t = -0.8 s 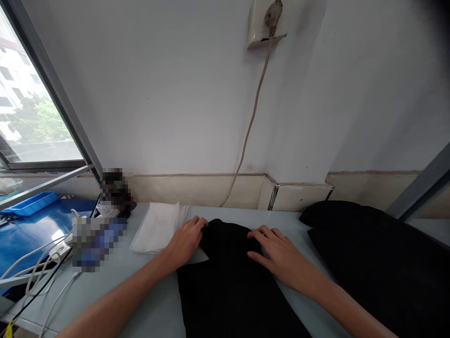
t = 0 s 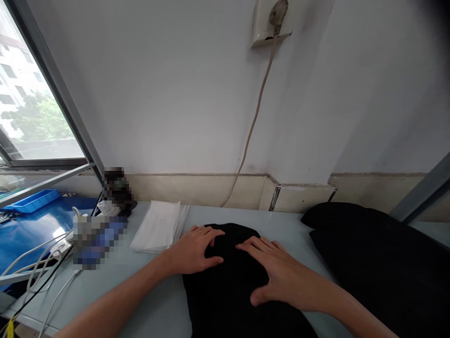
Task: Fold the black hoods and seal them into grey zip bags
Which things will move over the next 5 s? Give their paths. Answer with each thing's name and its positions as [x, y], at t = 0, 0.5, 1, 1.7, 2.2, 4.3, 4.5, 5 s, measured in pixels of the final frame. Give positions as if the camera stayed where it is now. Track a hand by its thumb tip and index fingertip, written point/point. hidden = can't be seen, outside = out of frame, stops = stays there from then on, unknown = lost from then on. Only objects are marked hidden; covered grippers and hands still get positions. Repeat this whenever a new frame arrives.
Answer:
black hood: [236, 286] [232, 280] [243, 273] [247, 274] [257, 280] hidden hidden hidden
left hand: [223, 262]/[227, 235] [224, 253]/[218, 225] [226, 255]/[215, 225] [233, 284]/[233, 239] [240, 307]/[242, 249] [221, 245]/[219, 224] [222, 248]/[218, 231] [199, 213]/[202, 213]
right hand: [250, 295]/[236, 251] [242, 257]/[238, 233] [258, 248]/[243, 233] [274, 259]/[290, 262] [253, 244]/[263, 250] unknown

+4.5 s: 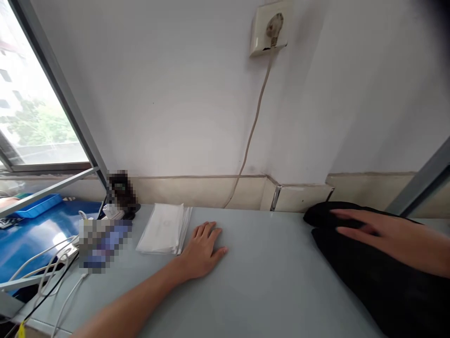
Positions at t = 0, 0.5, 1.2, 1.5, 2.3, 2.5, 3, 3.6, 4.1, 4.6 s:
stack of translucent grey zip bags: [165, 229] [165, 229] [219, 248] [233, 256] [233, 231] [234, 233] [239, 226] [235, 235] [237, 237] [237, 246]
left hand: [228, 248]/[223, 231] [205, 214]/[208, 214] [211, 222]/[201, 210] [226, 230]/[209, 216] [210, 216]/[219, 218] [208, 215]/[215, 219] [223, 232]/[221, 226] [220, 233]/[219, 233] [219, 220]/[214, 233] [222, 222]/[225, 232]
right hand: [340, 224]/[334, 214] [253, 231]/[253, 238] [245, 234]/[244, 244] [243, 237]/[237, 230] [248, 230]/[244, 231] [249, 231]/[247, 236] [252, 227]/[245, 218] [245, 228]/[239, 230] [246, 229]/[238, 230] [243, 231]/[236, 233]

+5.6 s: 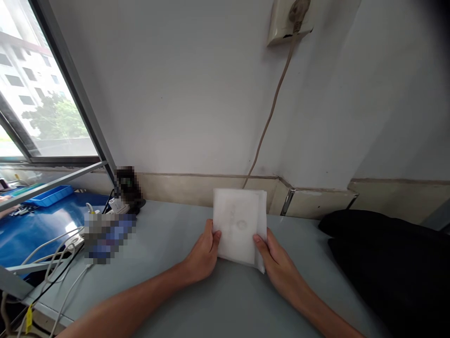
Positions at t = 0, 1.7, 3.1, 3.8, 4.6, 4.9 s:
stack of translucent grey zip bags: [240, 227] [236, 238] [239, 226] [186, 225] [172, 225] [170, 225]
left hand: [222, 229]/[221, 234] [216, 216]/[216, 229] [223, 232]/[223, 229] [169, 224]/[170, 217] [163, 226]/[159, 218] unknown
right hand: [255, 233]/[247, 230] [250, 234]/[243, 235] [252, 235]/[247, 234] [245, 241]/[239, 234] [244, 244]/[238, 236] [244, 246]/[238, 237]

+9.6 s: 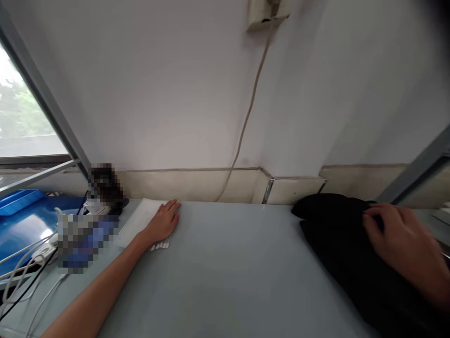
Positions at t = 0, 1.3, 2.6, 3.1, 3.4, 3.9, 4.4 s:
black hood: hidden hidden [244, 255] [239, 266] [226, 242] [235, 230] [242, 275]
left hand: [179, 213]/[181, 205] [197, 217]/[201, 202] [205, 207]/[209, 210] [217, 238]/[218, 229] [201, 216]/[202, 212] [207, 249]/[220, 242] [224, 253]/[229, 238]

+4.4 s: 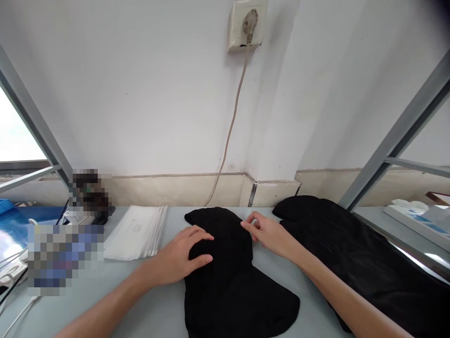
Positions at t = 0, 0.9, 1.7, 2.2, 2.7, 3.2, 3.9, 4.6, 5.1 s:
black hood: [229, 277] [214, 288] [211, 281] [220, 269] [216, 273] [211, 280] [206, 271] [210, 268] [204, 259]
left hand: [211, 257]/[215, 242] [209, 291]/[216, 244] [203, 246]/[204, 244] [199, 244]/[203, 239] [200, 241]/[199, 239] [200, 234]/[194, 247] [190, 209]/[188, 208] [197, 236]/[200, 240] [194, 234]/[196, 243]
right hand: [240, 223]/[248, 228] [230, 234]/[238, 241] [229, 232]/[230, 235] [232, 242]/[220, 231] [233, 238]/[236, 238] [236, 236]/[243, 236] [237, 212]/[239, 216] [232, 247]/[234, 260] [228, 237]/[228, 246]

